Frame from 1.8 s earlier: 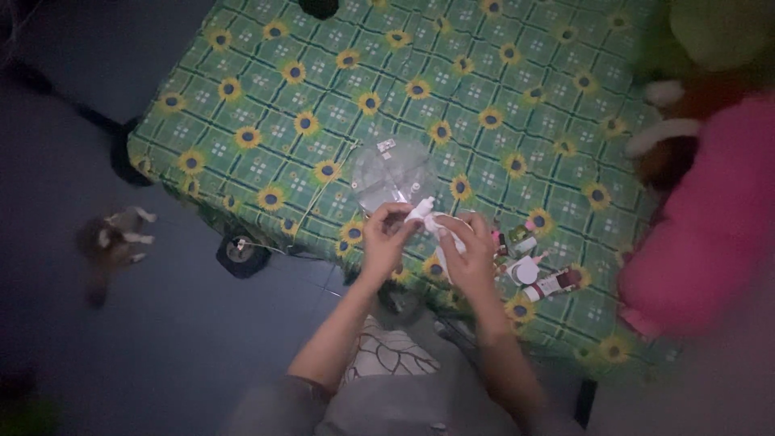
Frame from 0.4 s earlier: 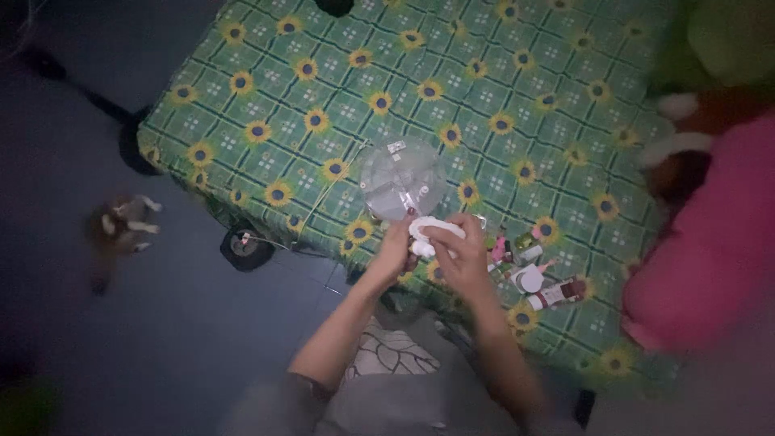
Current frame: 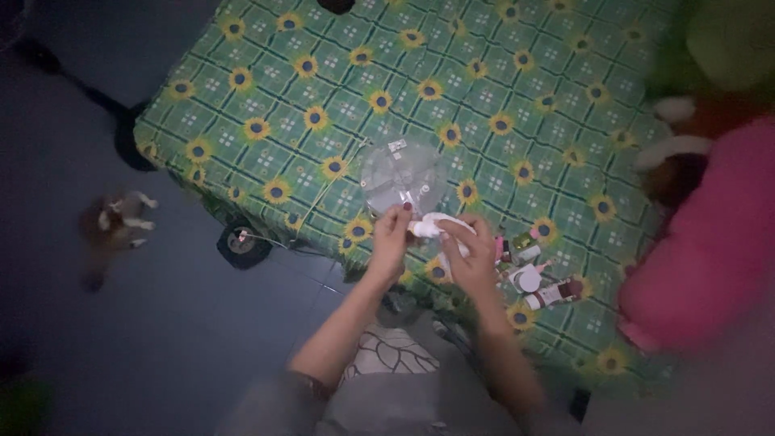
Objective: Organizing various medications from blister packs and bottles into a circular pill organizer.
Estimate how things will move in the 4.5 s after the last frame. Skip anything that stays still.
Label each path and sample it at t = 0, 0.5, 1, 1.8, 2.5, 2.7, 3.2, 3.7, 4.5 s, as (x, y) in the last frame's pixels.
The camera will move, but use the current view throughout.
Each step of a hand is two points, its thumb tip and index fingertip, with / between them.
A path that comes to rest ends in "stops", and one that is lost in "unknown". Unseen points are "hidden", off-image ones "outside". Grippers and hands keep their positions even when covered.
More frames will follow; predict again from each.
white cloth: (449, 235) (442, 235) (442, 241) (457, 272) (531, 319) (528, 328) (517, 316) (504, 312) (491, 265)
small white dropper bottle: (423, 228) (432, 214) (447, 227) (464, 258) (536, 295) (535, 290) (532, 279) (519, 277) (514, 256)
left hand: (406, 207)/(415, 217) (431, 224)/(421, 204) (439, 237)/(433, 209) (463, 264)/(470, 247) (535, 300)/(542, 285) (533, 294)/(536, 284) (533, 282)/(535, 275) (514, 277)/(521, 270) (486, 234)/(493, 224)
right hand: (445, 237)/(441, 222) (461, 223)/(456, 201) (469, 216)/(450, 207) (484, 251)/(475, 237) (553, 308)/(546, 304) (549, 315)/(546, 305) (529, 302)/(526, 291) (516, 295)/(511, 288) (501, 246)/(498, 231)

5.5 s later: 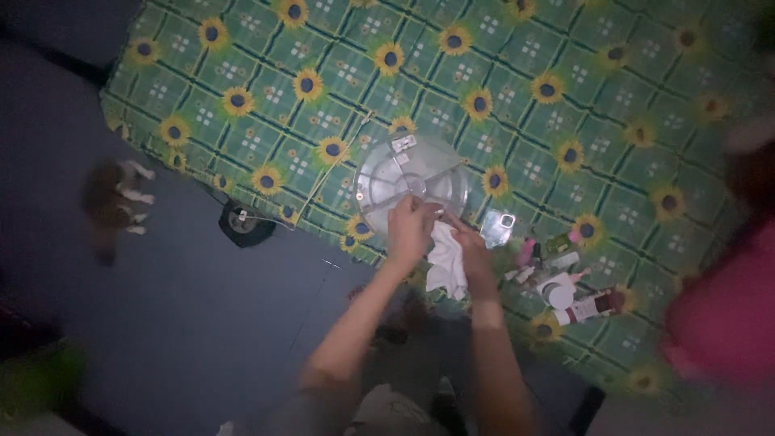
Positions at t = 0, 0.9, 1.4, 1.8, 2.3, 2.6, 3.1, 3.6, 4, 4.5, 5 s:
white cloth: (446, 262) (433, 268) (391, 261) (306, 255) (229, 314) (216, 324) (182, 345) (174, 345) (190, 344) (241, 314) (245, 326)
small bottle with white cap: (436, 213) (420, 261) (380, 256) (275, 262) (192, 314) (175, 331) (159, 355) (151, 366) (176, 350) (191, 335) (205, 334)
left hand: (435, 218)/(438, 208) (426, 263)/(427, 251) (380, 279)/(371, 257) (266, 282)/(235, 268) (182, 337)/(146, 325) (179, 346)/(136, 345) (167, 364)/(129, 356) (155, 376)/(110, 369) (176, 364)/(171, 345) (195, 351)/(171, 343) (206, 354)/(187, 333)
right hand: (453, 232)/(445, 215) (452, 237)/(439, 229) (399, 229)/(397, 221) (295, 226)/(299, 224) (199, 281)/(201, 287) (184, 296)/(188, 299) (169, 345)/(161, 319) (163, 342)/(162, 327) (173, 331)/(175, 315) (240, 300)/(245, 274) (240, 303)/(246, 290)

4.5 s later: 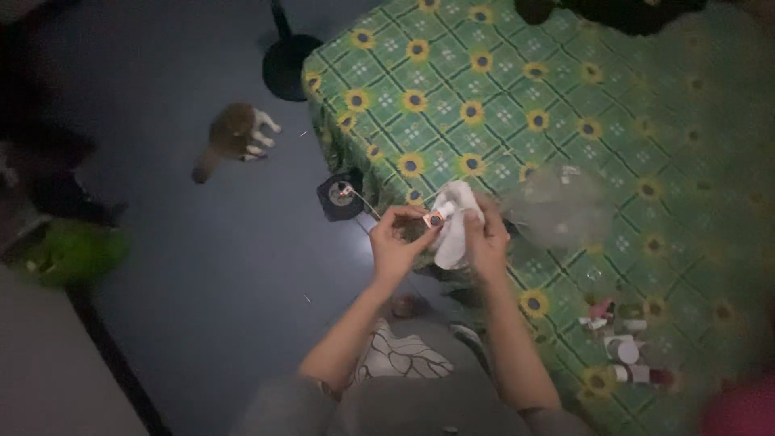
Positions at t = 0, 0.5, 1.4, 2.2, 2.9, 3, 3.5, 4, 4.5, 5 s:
white cloth: (454, 225) (469, 231) (440, 231) (439, 240) (428, 236) (421, 242) (406, 252) (425, 251) (435, 251) (477, 266)
small bottle with white cap: (440, 216) (453, 218) (419, 211) (432, 224) (412, 234) (408, 239) (398, 223) (422, 229) (423, 239) (482, 249)
left hand: (433, 229)/(419, 215) (446, 232)/(434, 214) (413, 218)/(407, 203) (415, 227)/(416, 211) (412, 253)/(403, 231) (408, 250)/(395, 233) (397, 238)/(385, 230) (423, 247)/(411, 240) (428, 252)/(417, 235) (473, 270)/(479, 258)
right hand: (471, 212)/(473, 198) (483, 210)/(485, 206) (436, 235)/(440, 218) (472, 220)/(445, 201) (415, 235)/(425, 219) (409, 237)/(415, 220) (412, 229)/(401, 212) (439, 202)/(421, 216) (458, 210)/(440, 216) (507, 234)/(488, 227)

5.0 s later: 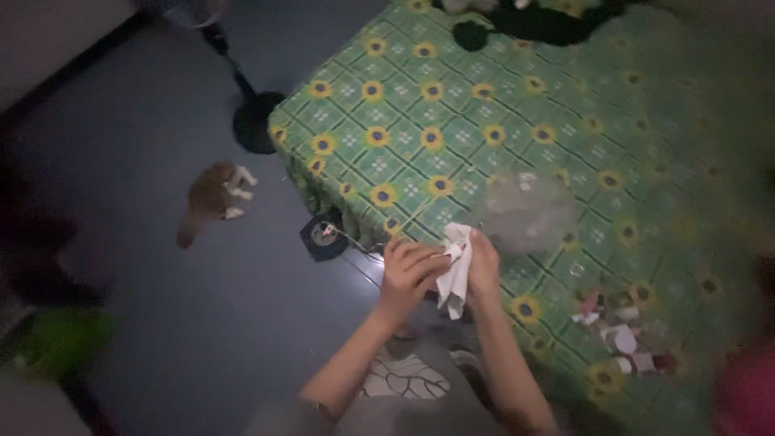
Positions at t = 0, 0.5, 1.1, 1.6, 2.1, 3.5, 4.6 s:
white cloth: (454, 269) (538, 325) (605, 400) (608, 368) (579, 362) (549, 260) (555, 229)
small bottle with white cap: (452, 252) (559, 310) (641, 380) (628, 348) (598, 335) hidden hidden
left hand: (443, 273)/(445, 260) (549, 327)/(560, 320) (646, 386)/(648, 381) (622, 349)/(619, 345) (600, 336)/(602, 330) (532, 219)/(533, 203) (534, 204)/(529, 209)
right hand: (475, 233)/(457, 230) (580, 313)/(558, 298) (645, 389)/(628, 380) (636, 368)/(625, 361) (610, 362)/(602, 358) (578, 248)/(561, 239) (580, 214)/(563, 215)

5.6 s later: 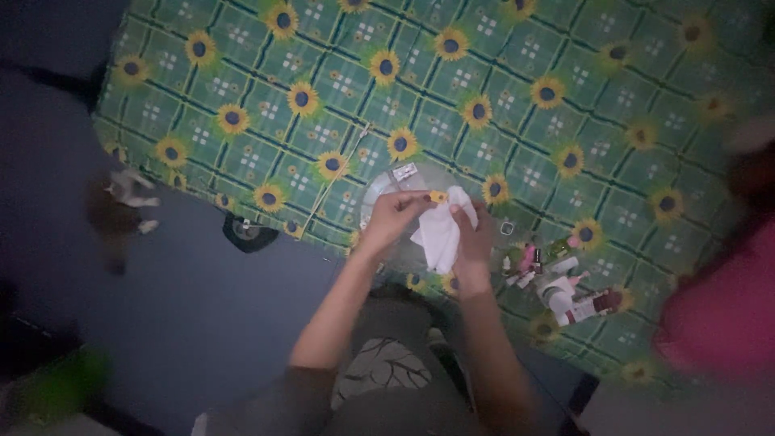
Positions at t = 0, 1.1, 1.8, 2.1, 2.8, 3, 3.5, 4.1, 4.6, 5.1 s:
white cloth: (442, 231) (438, 236) (435, 235) (441, 237) (450, 234) (449, 234) (439, 235) (450, 245) (446, 245) (454, 246)
small orange pill packet: (438, 197) (437, 208) (432, 208) (441, 210) (452, 206) (451, 205) (437, 207) (447, 219) (437, 224) (443, 226)
green and silver medicine strip: (404, 171) (404, 171) (404, 171) (404, 171) (405, 166) (388, 173) (405, 197) (421, 211) (425, 218) (433, 221)
left hand: (425, 203)/(431, 199) (355, 210)/(352, 205) (376, 203)/(371, 200) (402, 172)/(397, 166) (396, 171)/(395, 164) (377, 181)/(380, 172) (397, 204)/(398, 190) (413, 223)/(412, 201) (420, 233)/(421, 213) (417, 230)/(421, 214)
right hand: (454, 210)/(459, 201) (447, 213)/(454, 205) (444, 213)/(452, 204) (449, 212)/(457, 207) (462, 208)/(469, 198) (463, 206)/(474, 201) (447, 213)/(460, 207) (458, 225)/(475, 219) (450, 231)/(463, 223) (457, 232)/(472, 227)

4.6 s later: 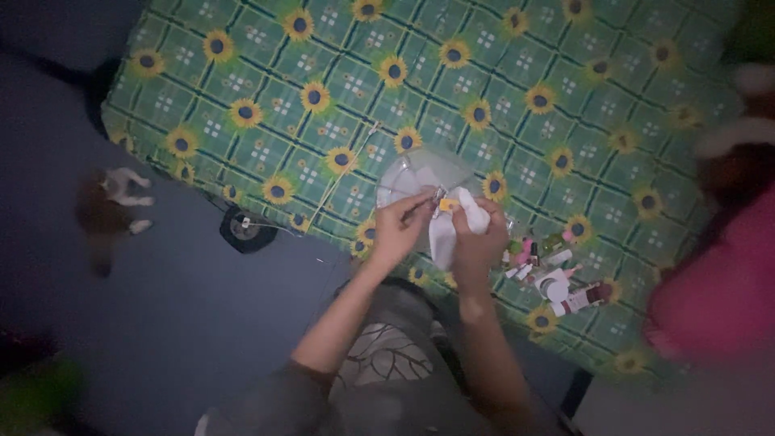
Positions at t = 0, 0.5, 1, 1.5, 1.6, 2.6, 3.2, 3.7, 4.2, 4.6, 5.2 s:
white cloth: (455, 224) (463, 225) (471, 225) (484, 233) (488, 237) (500, 255) (497, 258) (469, 263) (464, 267) (465, 268) (472, 264)
small orange pill packet: (447, 205) (452, 207) (458, 207) (470, 212) (475, 215) (488, 231) (479, 238) (442, 256) (436, 263) (437, 264) hidden
green and silver medicine strip: (437, 196) (444, 201) (438, 199) (453, 205) (457, 207) (472, 224) (466, 216) (453, 221) (447, 227) (449, 226) (459, 224)
left hand: (431, 211)/(432, 194) (427, 211)/(431, 197) (419, 200)/(425, 201) (431, 204)/(439, 206) (436, 207)/(445, 206) (451, 214)/(462, 213) (442, 206)/(453, 201) (442, 205)/(453, 197) (438, 199)/(449, 193) (439, 193)/(447, 190) (447, 200)/(453, 195)
right hand: (459, 211)/(471, 203) (465, 212)/(479, 207) (470, 215)/(483, 208) (482, 222)/(499, 217) (486, 227)/(507, 221) (504, 246)/(527, 240) (498, 246)/(532, 236) (456, 264)/(473, 227) (449, 270)/(460, 247) (454, 273)/(462, 250) (459, 263)/(472, 245)

